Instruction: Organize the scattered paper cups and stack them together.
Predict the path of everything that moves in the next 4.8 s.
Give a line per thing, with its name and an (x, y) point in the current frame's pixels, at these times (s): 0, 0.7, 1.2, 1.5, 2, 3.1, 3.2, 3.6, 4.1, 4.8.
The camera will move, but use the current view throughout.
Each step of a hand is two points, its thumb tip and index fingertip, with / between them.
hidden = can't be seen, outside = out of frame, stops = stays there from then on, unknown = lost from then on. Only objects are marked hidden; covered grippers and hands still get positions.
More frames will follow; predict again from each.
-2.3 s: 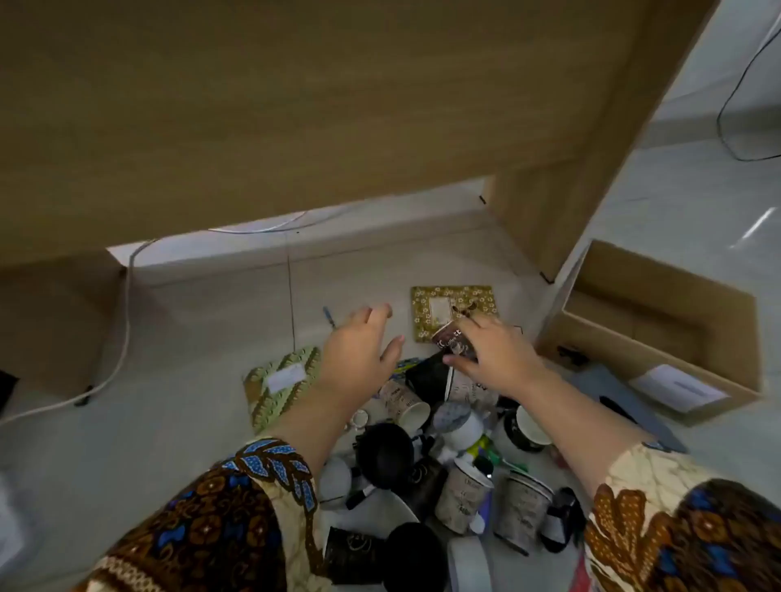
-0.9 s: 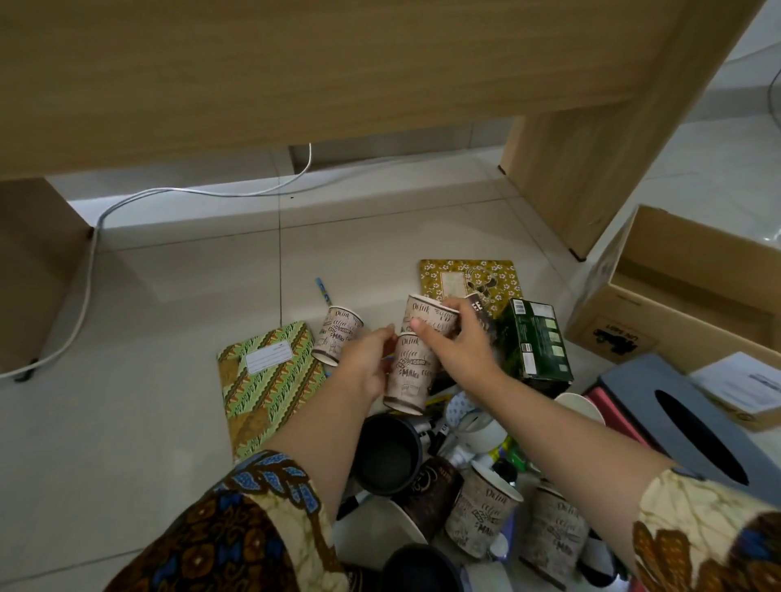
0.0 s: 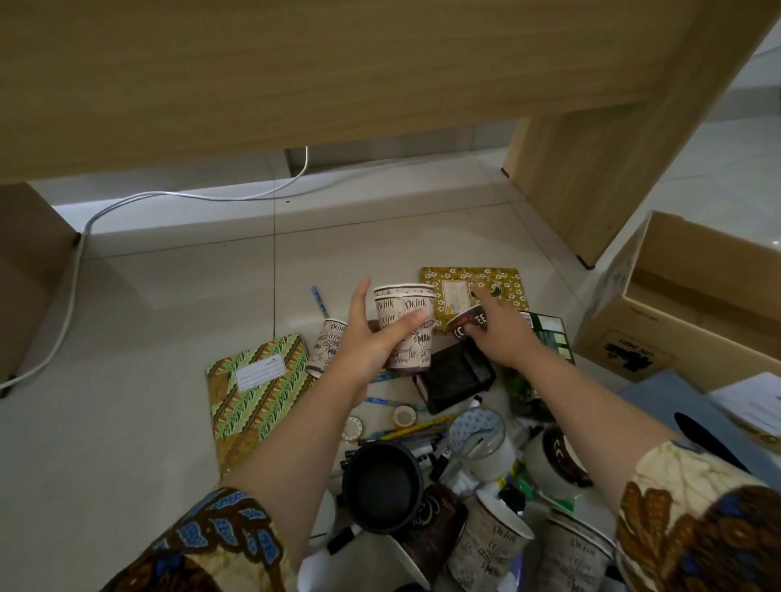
beige printed paper cup: (406, 332) (386, 338) (395, 321) (414, 305) hidden hidden hidden hidden hidden hidden
dark patterned paper cup: (467, 322) (401, 284) (414, 290) (444, 276) hidden hidden hidden hidden hidden hidden
beige printed paper cup: (326, 347) (326, 347) (336, 342) (346, 322) (473, 333) (548, 434) (557, 422) hidden hidden hidden
beige printed paper cup: (489, 542) (489, 542) (489, 542) (489, 542) (489, 542) (520, 511) (526, 490) (509, 419) (489, 405) (483, 396)
dark patterned paper cup: (564, 454) (564, 454) (564, 454) (564, 454) (564, 454) (564, 454) (564, 454) (564, 454) (578, 430) hidden
left hand: (426, 314)/(380, 282) (407, 340)/(371, 307) (363, 358)/(304, 325) (353, 344)/(326, 333) (486, 361)/(451, 333) (541, 558)/(483, 483) (556, 540)/(503, 484) (544, 448)/(506, 410) (512, 439)/(476, 386) (514, 437)/(467, 382)
right hand: (467, 323)/(474, 286) (408, 264)/(403, 244) (396, 295)/(403, 277) (427, 280)/(440, 260) (453, 318)/(480, 271) (521, 412)/(560, 354) (537, 398)/(576, 345) (529, 374)/(511, 358) (555, 434)/(569, 387) (532, 384)/(554, 425)

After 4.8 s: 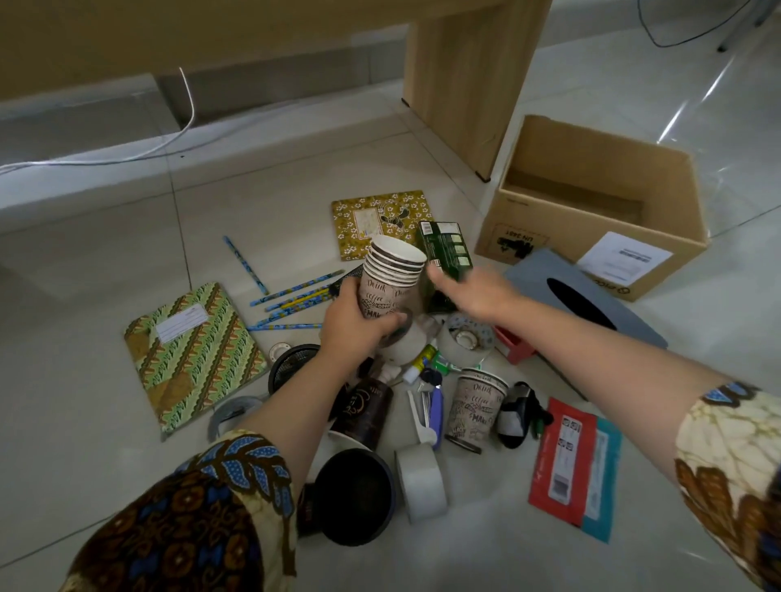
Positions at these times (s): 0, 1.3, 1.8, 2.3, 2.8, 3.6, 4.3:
beige printed paper cup: (387, 290) (275, 288) (278, 295) (260, 304) (243, 326) (223, 321) (253, 309)
dark brown paper cup: (361, 413) (361, 413) (360, 413) (321, 230) (236, 268) hidden hidden
dark brown paper cup: (310, 509) (310, 509) (310, 509) (310, 509) (310, 509) (253, 513) (233, 201)
left hand: (412, 313)/(371, 281) (302, 303)/(263, 289) (302, 310)/(263, 297) (285, 317)/(244, 308) (269, 344)/(231, 318) (249, 339)/(207, 322) (274, 326)/(237, 299)
right hand: (419, 265)/(448, 302) (359, 319)/(362, 319) (384, 415)/(350, 380) (310, 261)/(320, 187) (227, 283)/(222, 252) (240, 529)/(227, 487) (245, 189)/(245, 146)

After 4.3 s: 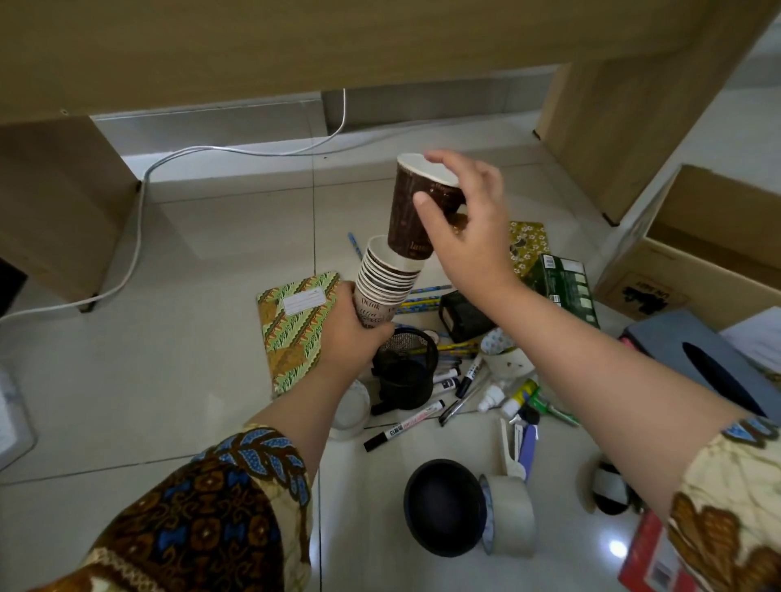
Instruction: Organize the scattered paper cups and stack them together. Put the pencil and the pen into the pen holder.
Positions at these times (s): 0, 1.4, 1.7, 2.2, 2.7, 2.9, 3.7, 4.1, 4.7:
beige printed paper cup: (377, 303) (412, 253) stops
square black mesh pen holder: (463, 315) (463, 315) (463, 315) (469, 292) (504, 291) (511, 280) (518, 277) stops
bunch of blue and yellow pencils: (425, 299) (425, 299) (425, 299) (425, 299) (425, 299) (425, 299) (404, 291) (493, 178) (534, 238)
left hand: (395, 323)/(368, 291) (374, 239)/(364, 217) (381, 256)/(379, 240) (430, 297)/(422, 304) (422, 291)/(420, 296) (402, 275)/(402, 279) (351, 251)/(350, 252) (396, 243)/(397, 246) (468, 268)/(467, 275)
right hand: (423, 198)/(430, 162) (408, 243)/(420, 229) (405, 231)/(426, 204) (463, 279)/(473, 263) (488, 287)/(484, 274) (477, 256)/(480, 248) (405, 302)/(408, 295) (482, 197)/(479, 195) (519, 237)/(528, 231)

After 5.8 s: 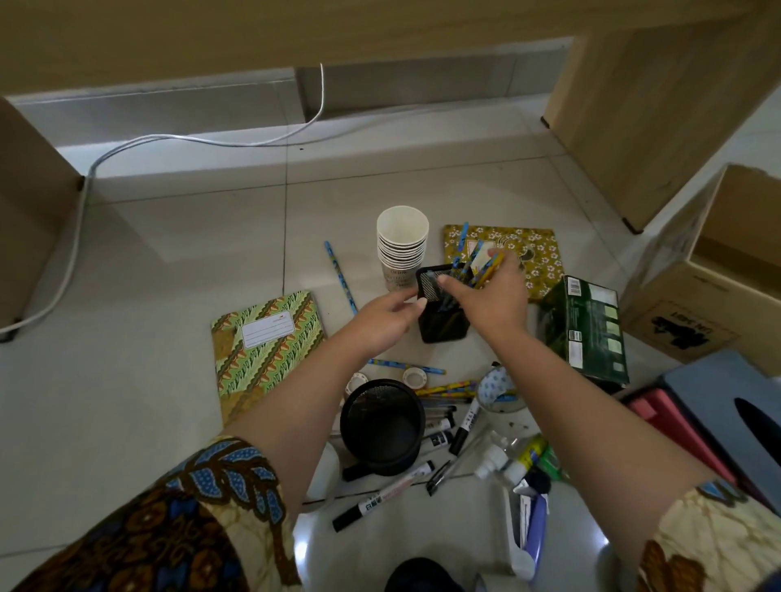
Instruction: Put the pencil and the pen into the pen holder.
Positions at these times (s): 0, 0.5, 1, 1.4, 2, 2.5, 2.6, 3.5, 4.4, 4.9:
round black mesh pen holder: (383, 426) (383, 426) (383, 426) (383, 426) (383, 426) (383, 426) (383, 426) (365, 357) (380, 345) (382, 340)
blue patterned pencil: (406, 365) (406, 365) (359, 358) (348, 292) (355, 320) (486, 109) (493, 156) hidden hidden hidden
blue patterned pencil: (340, 277) (340, 277) (340, 277) (331, 267) (352, 318) (481, 155) (484, 195) hidden hidden hidden
few yellow and blue pencils: (444, 388) (444, 388) (444, 388) (444, 388) (444, 388) (444, 388) (444, 388) (444, 388) (425, 405) (446, 288)
clear pen with black cap: hidden hidden hidden hidden hidden hidden hidden hidden (392, 414) (403, 280)
left hand: (424, 295)/(421, 282) (334, 295)/(335, 284) (312, 293)/(315, 284) (306, 277)/(310, 264) (308, 288)/(307, 295) (358, 272)/(358, 277) (394, 281)/(397, 281) (404, 343)/(368, 293) (405, 296)/(392, 266) (355, 262)/(362, 253)
right hand: (439, 274)/(490, 254) (374, 328)/(370, 323) (376, 362)/(382, 350) (360, 307)/(363, 295) (365, 331)/(392, 352) (458, 183)/(449, 186) (460, 213)/(454, 212) (465, 260)/(460, 238) (433, 404)/(421, 388) (440, 326)/(428, 319)

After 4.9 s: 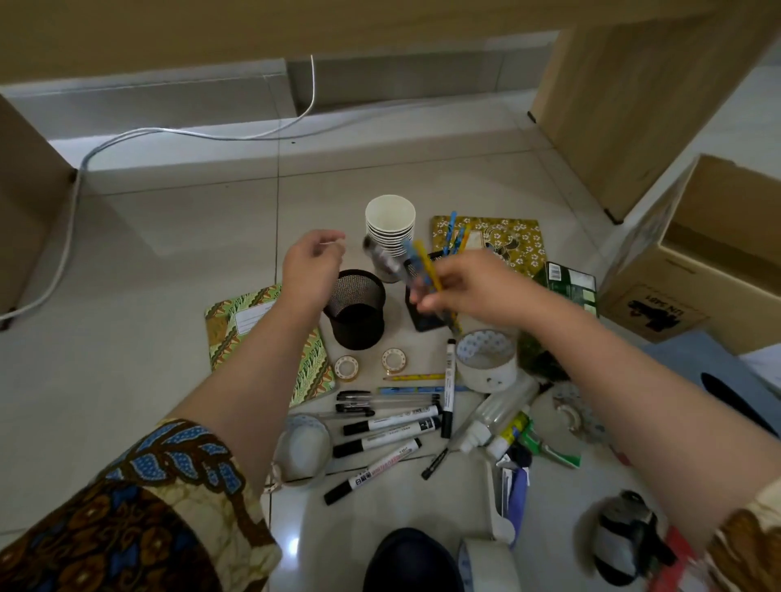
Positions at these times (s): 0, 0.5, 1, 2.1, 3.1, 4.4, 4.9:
few yellow and blue pencils: (427, 269) (440, 271) (440, 261) (451, 252) stops
yellow and blue pencil pair: (412, 382) (412, 382) (412, 382) (434, 385) (437, 257) (420, 283) (420, 283)
clear pen with black cap: (386, 260) (406, 249) (380, 370) hidden (360, 387) (364, 377) (375, 362)
clear pens with black caps: (381, 400) (381, 400) (381, 400) (381, 400) (381, 400) (350, 401) (356, 373)
left hand: (341, 246)/(348, 238) (407, 230)/(416, 240) (392, 349)/(380, 344) (422, 389)/(425, 373) (420, 231)/(419, 227) (342, 388)/(340, 381) (348, 360)/(350, 366)
right hand: (422, 305)/(410, 298) (427, 293)/(423, 286) (431, 243)/(435, 238) (427, 306)/(417, 292) (477, 260)/(474, 262) (396, 386)/(376, 380) (375, 370)/(377, 351)

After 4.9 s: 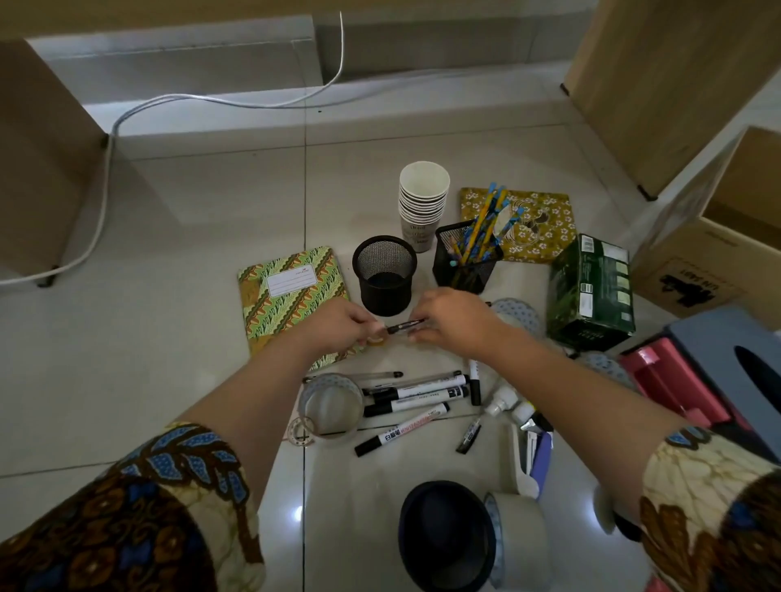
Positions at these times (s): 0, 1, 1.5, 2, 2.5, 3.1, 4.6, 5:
clear pen with black cap: (409, 325) (420, 297) (435, 290) (424, 292) (428, 144) (381, 198) (394, 248) (394, 248)
clear pens with black caps: (400, 327) (420, 297) (435, 290) (424, 292) (428, 138) (378, 195) (396, 248) (396, 248)
clear ballpoint pen: (364, 376) (389, 372) (385, 325) (406, 293) (422, 118) (372, 191) (376, 244) (376, 244)
clear ballpoint pen: (415, 382) (415, 382) (415, 382) (415, 382) (415, 382) (415, 382) (415, 343) (403, 340)
left hand: (382, 323)/(382, 329) (381, 364)/(373, 350) (406, 306)/(407, 316) (398, 275)/(390, 294) (325, 232)/(342, 250) (338, 241)/(348, 253) (416, 299)/(424, 322) (419, 308)/(418, 325)
right hand: (407, 334)/(408, 317) (412, 303)/(414, 309) (411, 310)/(416, 301) (410, 305)/(438, 299) (402, 157)/(399, 159) (361, 198)/(360, 203) (412, 341)/(424, 343) (468, 405)/(464, 400)

